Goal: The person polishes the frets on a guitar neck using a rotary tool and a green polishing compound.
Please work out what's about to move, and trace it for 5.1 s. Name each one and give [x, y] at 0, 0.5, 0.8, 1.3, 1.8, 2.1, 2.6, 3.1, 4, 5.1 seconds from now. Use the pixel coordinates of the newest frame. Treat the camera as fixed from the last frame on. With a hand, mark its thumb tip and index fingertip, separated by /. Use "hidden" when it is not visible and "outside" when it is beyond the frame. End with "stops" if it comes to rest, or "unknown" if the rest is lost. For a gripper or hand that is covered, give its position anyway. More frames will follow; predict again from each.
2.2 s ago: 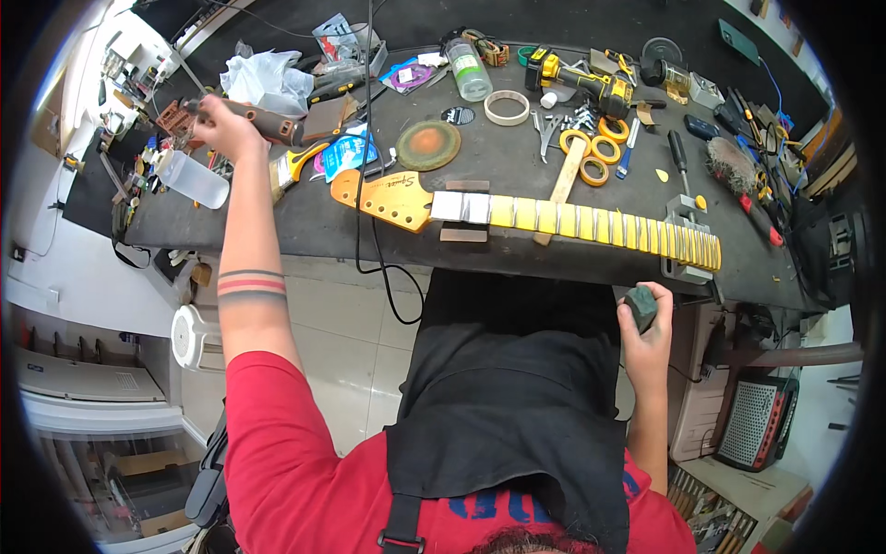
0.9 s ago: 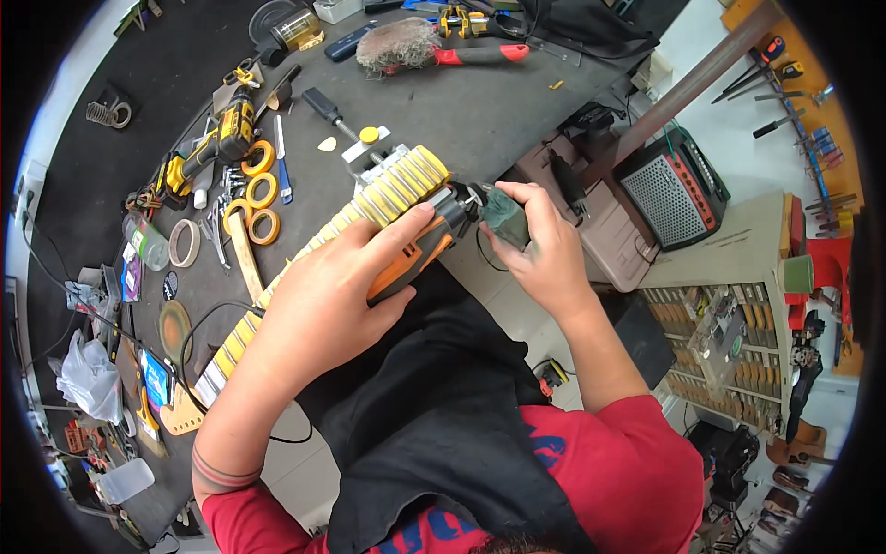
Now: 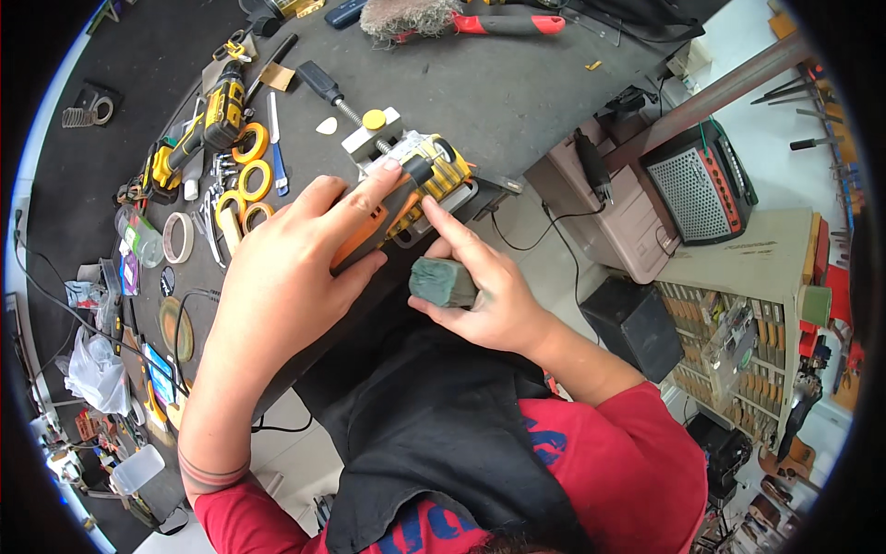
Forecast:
gray and orange rotary tool: [379, 222] [400, 225] [404, 232] [380, 213] [388, 215] [373, 205] [391, 217] [409, 234] [415, 253] [399, 237]
green polishing compound block: [442, 283] [439, 291] [446, 297] [436, 278] [451, 284] [443, 261] [455, 284] [464, 304] [509, 204] [441, 288]
left hand: [362, 262]/[395, 165] [370, 265]/[417, 180] [370, 274]/[420, 187] [357, 250]/[395, 161] [359, 253]/[400, 165] [355, 240]/[389, 153] [361, 261]/[404, 170] [373, 278]/[424, 189] [386, 309]/[428, 207] [369, 277]/[413, 192]
right hand: [415, 308]/[426, 198] [413, 320]/[430, 196] [420, 326]/[435, 201] [413, 321]/[416, 183] [429, 329]/[416, 191] [427, 311]/[416, 173] [437, 333]/[426, 192] [441, 349]/[436, 214] [482, 222]/[511, 171] [432, 312]/[429, 206]

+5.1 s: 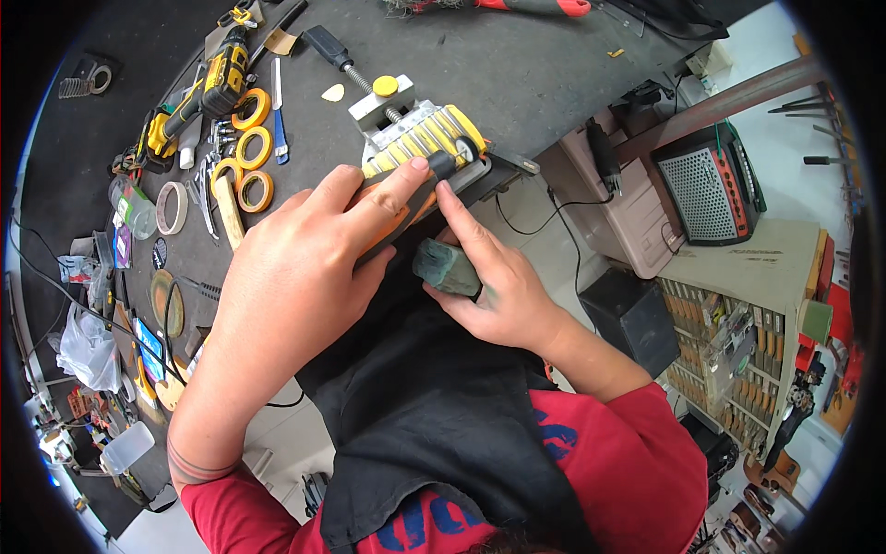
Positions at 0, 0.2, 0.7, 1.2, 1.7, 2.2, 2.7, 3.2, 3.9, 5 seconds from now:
gray and orange rotary tool: [406, 212] [389, 194] [367, 178] [385, 195] [404, 212] [367, 208] [380, 206] [401, 227] [359, 187] [389, 247]
green polishing compound block: [446, 269] [437, 254] [434, 238] [446, 258] [453, 279] [495, 191] [451, 245] [445, 280] [420, 245] [503, 210]
left hand: [370, 253]/[424, 164] [362, 235]/[407, 147] [349, 216]/[384, 127] [362, 235]/[402, 146] [368, 255]/[420, 163] [347, 259]/[386, 151] [354, 254]/[395, 158] [365, 269]/[418, 178] [342, 224]/[375, 136] [368, 292]/[412, 194]
right hand: [434, 293]/[438, 181] [424, 288]/[425, 167] [416, 272]/[409, 140] [427, 294]/[428, 159] [438, 313]/[436, 193] [467, 213]/[503, 135] [436, 267]/[441, 174] [436, 302]/[436, 192] [403, 279]/[403, 146] [476, 229]/[506, 175]

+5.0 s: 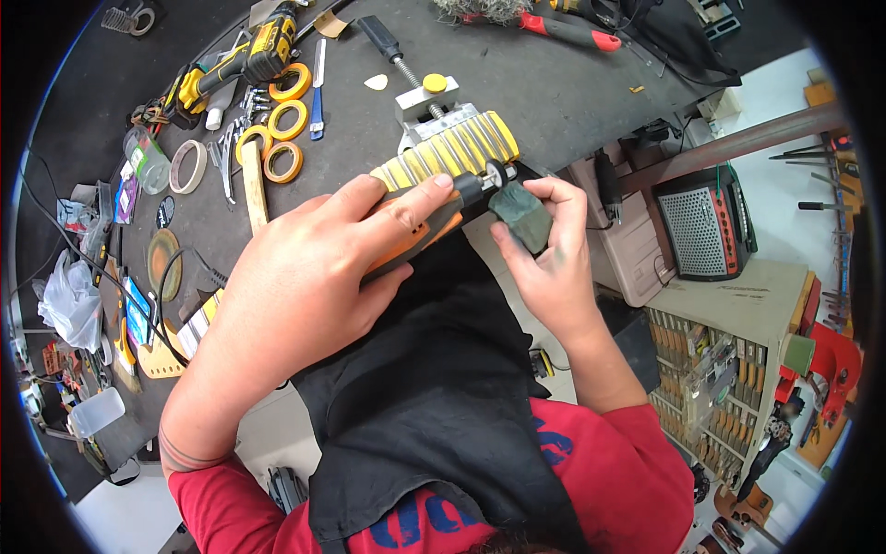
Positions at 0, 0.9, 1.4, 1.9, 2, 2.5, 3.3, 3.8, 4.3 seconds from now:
gray and orange rotary tool: [421, 230] [413, 206] [421, 218] [396, 184] [393, 181] [396, 188] [422, 221] [422, 243] [404, 221]
green polishing compound block: [522, 216] [448, 261] [452, 275] [442, 244] [441, 241] [445, 252] [460, 285] [516, 209] [445, 269]
left hand: [390, 273]/[453, 183] [377, 249]/[436, 163] [381, 256]/[446, 172] [368, 224]/[419, 135] [366, 222]/[416, 132] [365, 227]/[416, 137] [383, 260]/[447, 174] [387, 289]/[449, 191] [374, 261]/[428, 177]
right hand: [493, 231]/[529, 183] [433, 282]/[452, 179] [436, 297]/[457, 189] [422, 278]/[437, 156] [419, 276]/[436, 151] [426, 284]/[435, 161] [445, 316]/[454, 200] [487, 221]/[523, 177] [433, 292]/[440, 196]

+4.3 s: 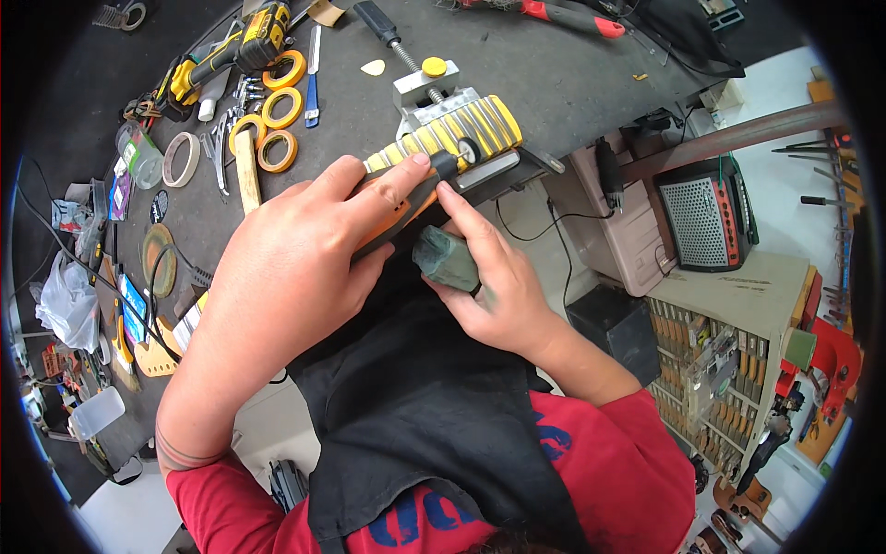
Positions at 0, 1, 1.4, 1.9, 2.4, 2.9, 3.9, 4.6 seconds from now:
gray and orange rotary tool: [403, 209] [375, 173] [379, 182] [406, 220] [374, 182] [383, 213] [380, 205] [363, 185]
green polishing compound block: [446, 259] [425, 233] [428, 243] [446, 284] [452, 218] [484, 212] [425, 262] [416, 242]
left hand: [372, 251]/[428, 163] [348, 216]/[396, 122] [349, 223]/[399, 130] [367, 258]/[434, 171] [350, 226]/[394, 130] [354, 258]/[403, 167] [347, 249]/[400, 156] [338, 223]/[382, 134]
right hand: [434, 282]/[441, 183] [406, 269]/[418, 143] [409, 278]/[421, 150] [429, 310]/[444, 191] [429, 241]/[461, 157] [451, 231]/[484, 174] [413, 289]/[420, 176] [398, 278]/[406, 153]

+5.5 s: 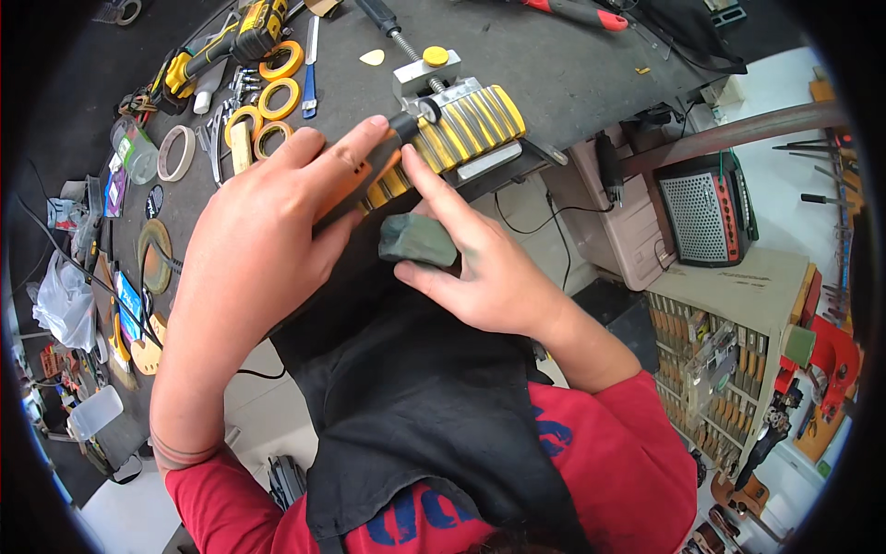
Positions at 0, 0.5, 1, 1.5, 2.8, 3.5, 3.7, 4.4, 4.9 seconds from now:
gray and orange rotary tool: [363, 176] [377, 232] [374, 216] [374, 217] [375, 221] [357, 192] [317, 167] [339, 225] [354, 216]
green polishing compound block: [417, 240] [489, 188] [422, 267] [422, 270] [427, 286] [409, 261] [433, 231] [457, 227] [408, 269]
left hand: [336, 221]/[386, 126] [351, 285]/[396, 178] [342, 258]/[393, 164] [342, 260]/[392, 167] [342, 265]/[397, 171] [331, 237]/[378, 140] [307, 215]/[342, 108] [326, 268]/[354, 172] [336, 255]/[365, 168]
right hand: [402, 282]/[415, 148] [456, 206]/[493, 155] [413, 290]/[416, 185] [414, 297]/[414, 188] [412, 321]/[416, 192] [396, 300]/[405, 168] [413, 256]/[427, 175] [427, 243]/[460, 190] [405, 293]/[398, 186]

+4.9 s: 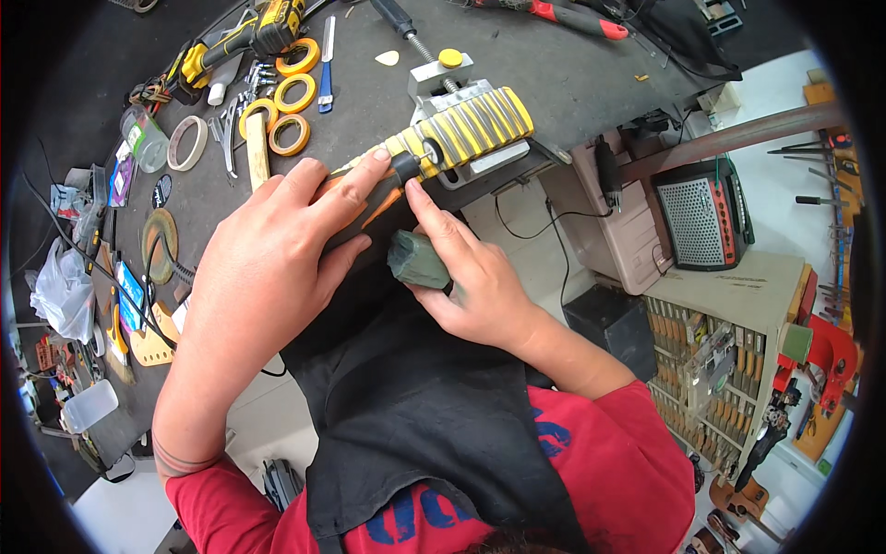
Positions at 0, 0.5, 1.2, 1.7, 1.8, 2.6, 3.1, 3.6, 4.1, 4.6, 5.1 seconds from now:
gray and orange rotary tool: [370, 205] [375, 210] [355, 179] [351, 174] [359, 181] [281, 165] [278, 171] [308, 169] [288, 172] [305, 196] [362, 223]
green polishing compound block: [418, 260] [422, 267] [409, 244] [408, 239] [412, 251] hidden hidden [328, 467] [485, 234] [490, 203] [477, 196]
left hand: [349, 243]/[383, 158] [355, 246]/[392, 167] [340, 218]/[367, 132] [340, 210]/[360, 130] [344, 218]/[369, 136] [286, 194]/[294, 105] [287, 203]/[274, 125] [316, 214]/[283, 157] [296, 200]/[275, 139] [308, 241]/[303, 154] [348, 259]/[384, 163]
right hand: [413, 286]/[412, 178] [415, 292]/[417, 183] [395, 280]/[400, 154] [392, 277]/[398, 144] [399, 287]/[403, 155] [313, 510]/[221, 471] outside/[223, 527] [356, 514]/[283, 462] [460, 257]/[458, 207] [459, 219]/[485, 167] [446, 215]/[483, 162]

